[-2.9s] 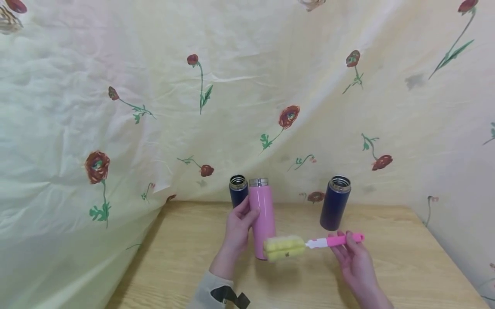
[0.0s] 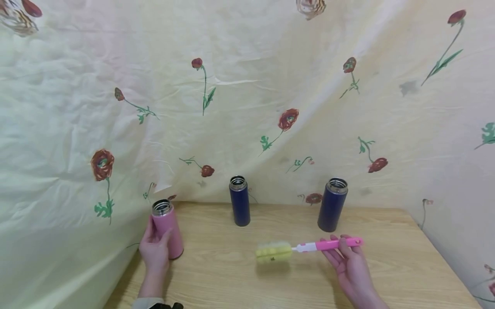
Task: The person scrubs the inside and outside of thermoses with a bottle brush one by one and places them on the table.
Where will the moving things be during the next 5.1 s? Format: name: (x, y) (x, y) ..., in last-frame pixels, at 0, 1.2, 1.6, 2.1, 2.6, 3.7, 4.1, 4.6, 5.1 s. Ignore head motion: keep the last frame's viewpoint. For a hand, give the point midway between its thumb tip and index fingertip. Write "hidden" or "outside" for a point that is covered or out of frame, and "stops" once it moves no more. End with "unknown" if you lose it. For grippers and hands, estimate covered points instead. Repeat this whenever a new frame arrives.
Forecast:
sponge bottle brush with pink handle: (309, 247) (312, 236) (309, 204) (281, 155) (257, 147) (241, 161) (233, 177) (237, 175) (240, 178)
left hand: (168, 221) (162, 223) (212, 207) (239, 194) (245, 194) stops
right hand: (351, 237) (353, 226) (348, 192) (313, 133) (275, 122) (245, 138) (237, 172) (241, 172) (245, 169)

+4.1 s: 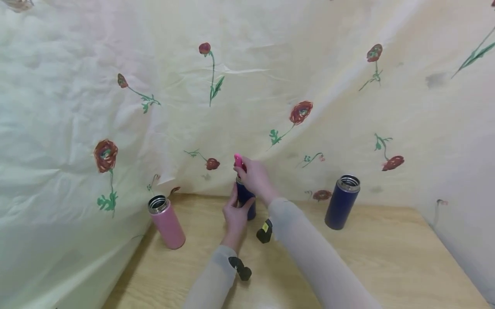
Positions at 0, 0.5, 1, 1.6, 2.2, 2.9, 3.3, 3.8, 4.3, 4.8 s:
slim blue thermos: (247, 197) (247, 196) (247, 196) (257, 213) (274, 228) (275, 230) (274, 230) (266, 225) (267, 230) (269, 237)
sponge bottle brush with pink handle: (240, 172) (244, 170) (248, 173) (274, 200) (292, 220) (293, 223) (307, 222) (324, 219) (328, 224) (314, 236)
left hand: (252, 189) (253, 191) (254, 190) (267, 213) (283, 228) (282, 231) (281, 232) (280, 229) (277, 232) (277, 239)
right hand: (244, 167) (249, 167) (252, 164) (291, 186) (316, 207) (324, 209) (351, 209) (375, 207) (376, 221) (356, 235)

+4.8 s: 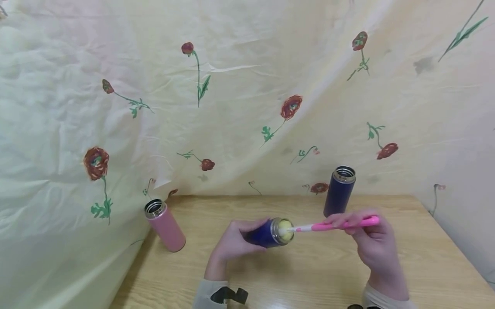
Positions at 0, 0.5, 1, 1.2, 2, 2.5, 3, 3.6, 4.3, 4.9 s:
slim blue thermos: (267, 233) (266, 227) (265, 223) (267, 222) (267, 221) (265, 220) (261, 220) (258, 218) (272, 227) (273, 227)
sponge bottle brush with pink handle: (309, 228) (283, 221) (286, 216) (287, 215) (305, 209) (311, 208) (317, 208) (312, 211) (290, 220) (293, 219)
left hand: (275, 235) (277, 229) (276, 225) (276, 225) (275, 224) (274, 224) (271, 223) (273, 221) (280, 230) (281, 229)
right hand: (351, 225) (300, 214) (317, 203) (322, 199) (350, 195) (360, 195) (368, 197) (357, 203) (311, 213) (323, 203)

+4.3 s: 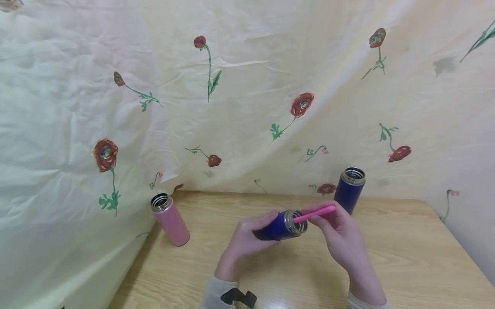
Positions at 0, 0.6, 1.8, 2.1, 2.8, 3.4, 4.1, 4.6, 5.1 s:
slim blue thermos: (278, 227) (279, 227) (285, 231) (281, 232) (283, 231) (280, 232) (273, 227) (265, 219) (262, 216)
sponge bottle brush with pink handle: (297, 221) (300, 220) (331, 218) (333, 217) (344, 216) (345, 217) (353, 214) (384, 208) (340, 199)
left hand: (286, 230) (287, 229) (294, 235) (291, 235) (292, 234) (290, 236) (283, 231) (274, 222) (264, 202)
right hand: (318, 214) (331, 204) (382, 197) (387, 198) (400, 198) (401, 198) (413, 200) (450, 207) (397, 199)

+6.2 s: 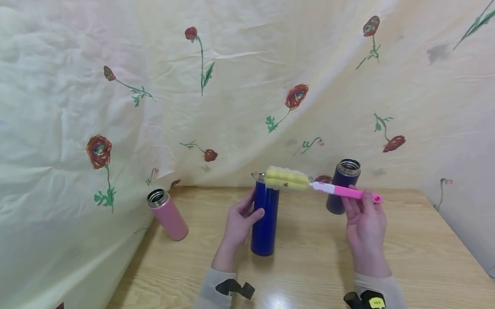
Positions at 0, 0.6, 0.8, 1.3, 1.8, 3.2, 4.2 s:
slim blue thermos: (265, 215) (263, 215) (260, 212) (259, 211) (256, 208) (267, 214) (266, 212)
sponge bottle brush with pink handle: (324, 187) (319, 189) (317, 194) (313, 199) (306, 216) (323, 190) (318, 198)
left hand: (268, 198) (265, 196) (262, 194) (258, 193) (256, 191) (274, 199) (267, 195)
right hand: (373, 189) (367, 189) (366, 190) (361, 191) (347, 193) (376, 191) (367, 190)

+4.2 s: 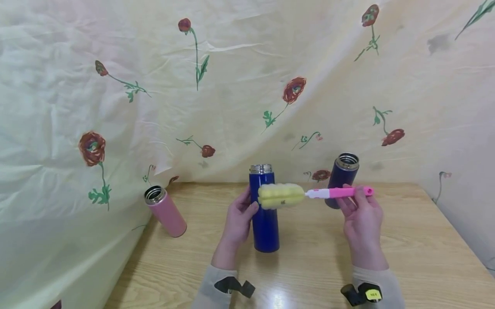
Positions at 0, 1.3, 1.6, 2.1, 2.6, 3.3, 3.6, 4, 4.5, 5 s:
slim blue thermos: (264, 209) (259, 205) (264, 208) (269, 213) (267, 211) (272, 216) (270, 215) (264, 210) (258, 204) (268, 210)
sponge bottle brush with pink handle: (316, 194) (309, 211) (321, 190) (323, 187) (326, 187) (326, 186) (322, 190) (315, 202) (312, 218) (318, 202)
left hand: (264, 191) (260, 188) (266, 191) (276, 199) (275, 199) (274, 200) (270, 197) (264, 192) (257, 189) (268, 193)
right hand: (366, 185) (350, 187) (370, 184) (377, 185) (381, 186) (376, 185) (371, 184) (359, 185) (350, 188) (363, 184)

